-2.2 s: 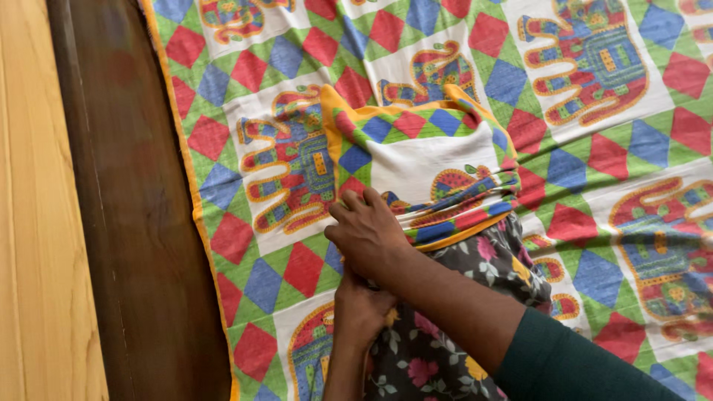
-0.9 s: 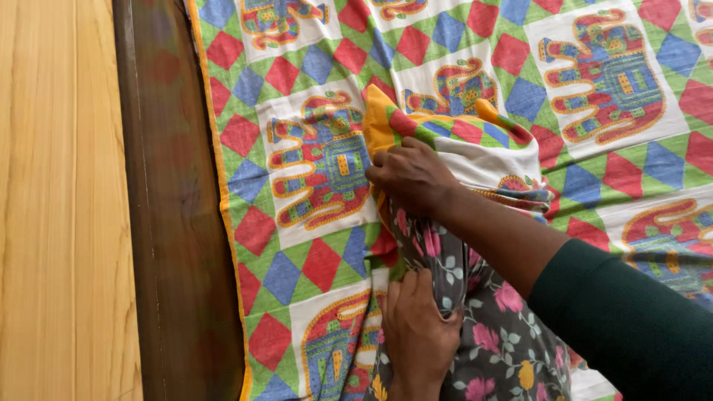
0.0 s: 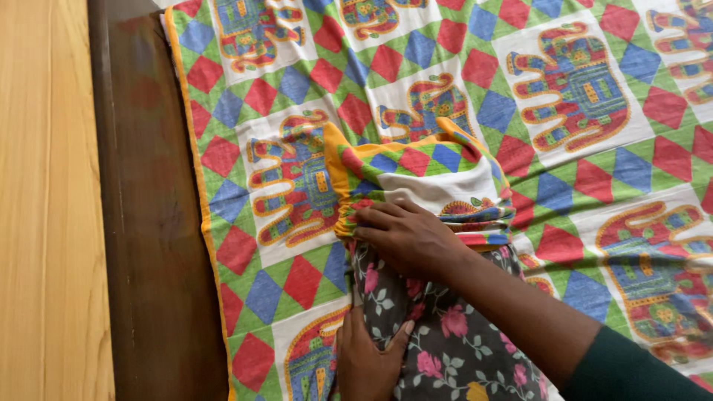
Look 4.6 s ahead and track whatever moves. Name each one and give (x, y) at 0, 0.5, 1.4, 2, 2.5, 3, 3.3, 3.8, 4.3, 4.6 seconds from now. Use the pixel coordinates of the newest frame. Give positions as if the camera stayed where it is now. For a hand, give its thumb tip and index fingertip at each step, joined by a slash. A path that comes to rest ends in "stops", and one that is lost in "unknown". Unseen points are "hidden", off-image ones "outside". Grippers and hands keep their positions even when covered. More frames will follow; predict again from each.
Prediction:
dark floral pillow: (446, 323) (439, 324) (437, 322) (446, 316) (448, 304) (429, 304) (427, 312) (427, 313) (435, 325) (433, 334)
colorful elephant-print pillowcase: (426, 192) (428, 193) (431, 192) (431, 190) (429, 190) (428, 190) (428, 195) (427, 201) (427, 213) (446, 216)
left hand: (411, 325)/(362, 301) (400, 325)/(347, 297) (528, 262)/(521, 235) (510, 233)/(507, 215) (504, 213)/(508, 197) (519, 245)/(529, 227) (514, 266)/(507, 263) (516, 272)/(516, 244) (522, 257)/(517, 248) (534, 285)/(551, 261)
right hand: (378, 248)/(357, 232) (445, 252)/(442, 217) (494, 264)/(500, 259) (486, 266)/(518, 257) (490, 273)/(521, 278) (477, 287)/(505, 276) (481, 297)/(477, 289) (486, 307)/(492, 301) (495, 317)/(504, 316) (499, 316)/(511, 315)

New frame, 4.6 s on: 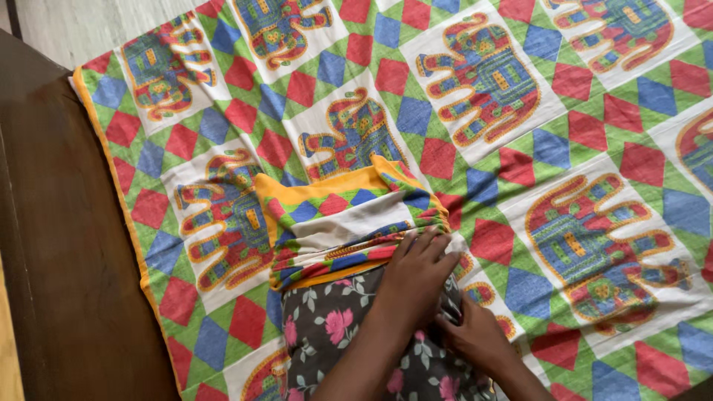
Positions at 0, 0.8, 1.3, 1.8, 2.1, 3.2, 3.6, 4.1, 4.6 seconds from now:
dark floral pillow: (373, 343) (380, 338) (377, 324) (375, 329) (379, 319) (383, 315) (377, 315) (373, 324) (376, 327)
colorful elephant-print pillowcase: (351, 227) (365, 219) (372, 215) (382, 207) (390, 198) (397, 175) (416, 201) (448, 178) (442, 179)
left hand: (443, 280)/(456, 253) (332, 298)/(283, 302) (339, 313)/(300, 288) (353, 307)/(293, 289) (362, 312)/(305, 292) (376, 341)/(324, 320) (348, 351)/(288, 332) (331, 367)/(285, 355) (325, 381)/(292, 355)
right hand: (433, 313)/(449, 308) (294, 260)/(276, 244) (280, 282)/(279, 268) (292, 259)/(285, 238) (300, 219)/(297, 214) (316, 174)/(319, 167) (378, 157)/(378, 156) (433, 103)/(440, 97) (422, 253)/(423, 229)

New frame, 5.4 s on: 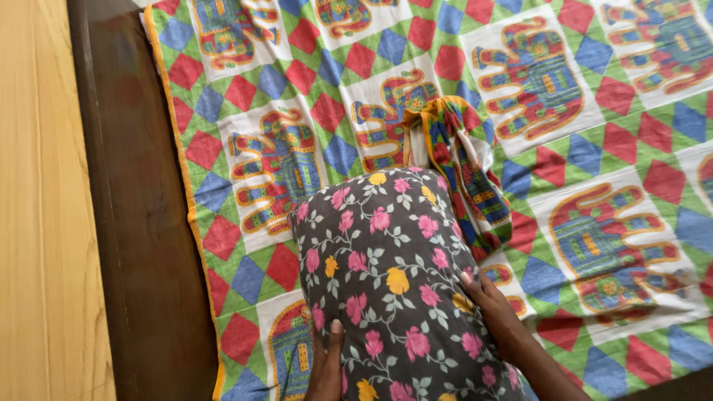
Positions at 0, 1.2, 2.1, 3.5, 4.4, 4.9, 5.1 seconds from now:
dark floral pillow: (396, 299) (422, 268) (440, 319) hidden hidden hidden hidden
left hand: (335, 324)/(316, 312) (294, 285)/(303, 241) unknown
right hand: (469, 277)/(459, 268) (523, 205)/(506, 171) outside/(661, 32) unknown

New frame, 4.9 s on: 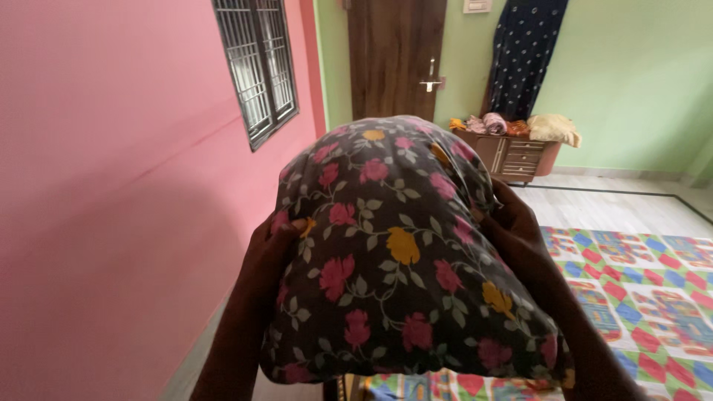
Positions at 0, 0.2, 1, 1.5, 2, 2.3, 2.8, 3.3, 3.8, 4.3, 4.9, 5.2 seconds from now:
dark floral pillow: (396, 247) (355, 250) (239, 262) (224, 238) (212, 208) (221, 200) (248, 197) (265, 183) (296, 176) (307, 163) (312, 159) (327, 148)
left hand: (294, 222)/(308, 216) (258, 236)/(273, 228) (148, 246)/(171, 240) (150, 225)/(166, 216) (151, 192)/(164, 185) (166, 183)/(179, 177) (202, 178)/(214, 176) (223, 166)/(233, 165) (258, 158)/(267, 161) (274, 146)/(282, 150) (285, 159)/(289, 155) (295, 163)/(301, 153)
right hand: (476, 212)/(472, 181) (432, 215)/(430, 184) (300, 234)/(306, 210) (281, 215)/(288, 192) (262, 193)/(268, 174) (267, 186)/(275, 171) (286, 185)/(299, 172) (301, 168)/(309, 157) (328, 164)/(334, 156) (335, 150)/(339, 146) (347, 157)/(344, 155) (357, 155)/(353, 157)

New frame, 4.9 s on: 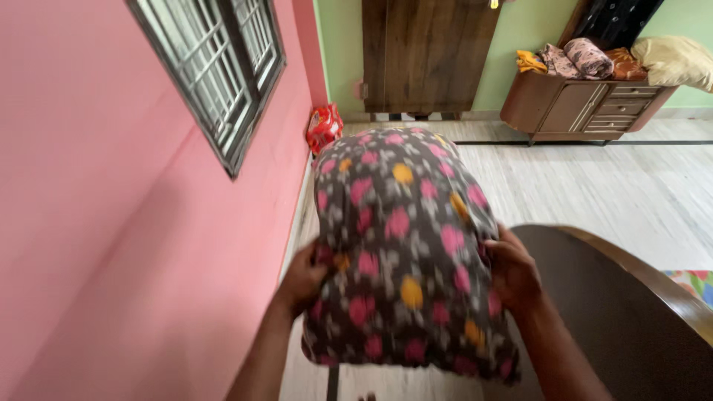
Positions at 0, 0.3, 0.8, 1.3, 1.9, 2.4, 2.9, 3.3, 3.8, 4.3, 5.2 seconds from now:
dark floral pillow: (403, 251) (411, 199) (413, 143) (422, 95) (459, 76) (482, 73) (494, 70) (517, 68) (563, 70) (585, 69) (594, 67)
left hand: (341, 260)/(344, 238) (350, 241)/(360, 216) (354, 158)/(352, 142) (387, 92)/(378, 82) (423, 75)/(416, 65) (448, 68)/(444, 63) (461, 60)/(458, 57) (487, 61)/(481, 61) (534, 61)/(526, 62) (557, 57)/(550, 60) (571, 55)/(566, 59)
right hand: (493, 249)/(476, 237) (478, 212)/(460, 210) (466, 151)/(457, 154) (468, 103)/(459, 102) (507, 80)/(493, 82) (530, 75)/(516, 77) (541, 77)/(527, 80) (563, 71)/(550, 77) (611, 74)/(596, 81) (633, 74)/(617, 80) (638, 71)/(631, 85)

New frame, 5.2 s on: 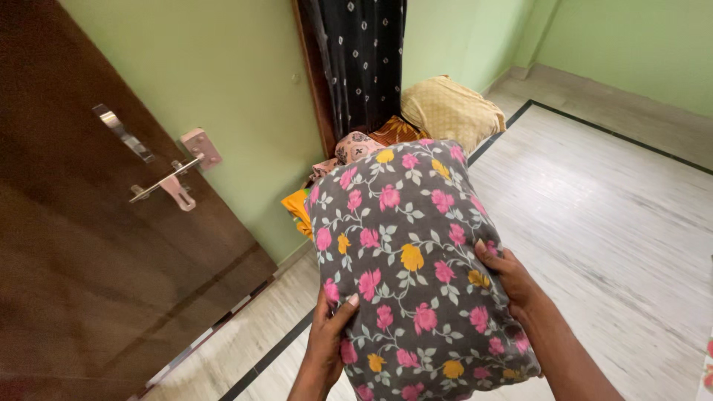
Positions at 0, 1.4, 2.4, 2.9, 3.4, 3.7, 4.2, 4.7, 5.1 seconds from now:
dark floral pillow: (407, 267) (508, 133) (488, 106) (498, 106) (493, 114) (477, 125) (452, 131) (441, 155) (435, 150)
left hand: (356, 299)/(344, 271) (471, 147)/(454, 138) (464, 122)/(446, 123) (479, 120)/(461, 124) (479, 128)/(459, 137) (464, 139)/(450, 149) (443, 146)/(431, 154) (436, 161)/(419, 172) (425, 156)/(408, 171)
right hand: (481, 242)/(475, 250) (563, 118)/(549, 129) (529, 84)/(523, 100) (533, 82)/(529, 97) (519, 87)/(518, 101) (495, 98)/(497, 111) (466, 108)/(466, 118) (449, 139)/(453, 148) (441, 130)/(444, 143)

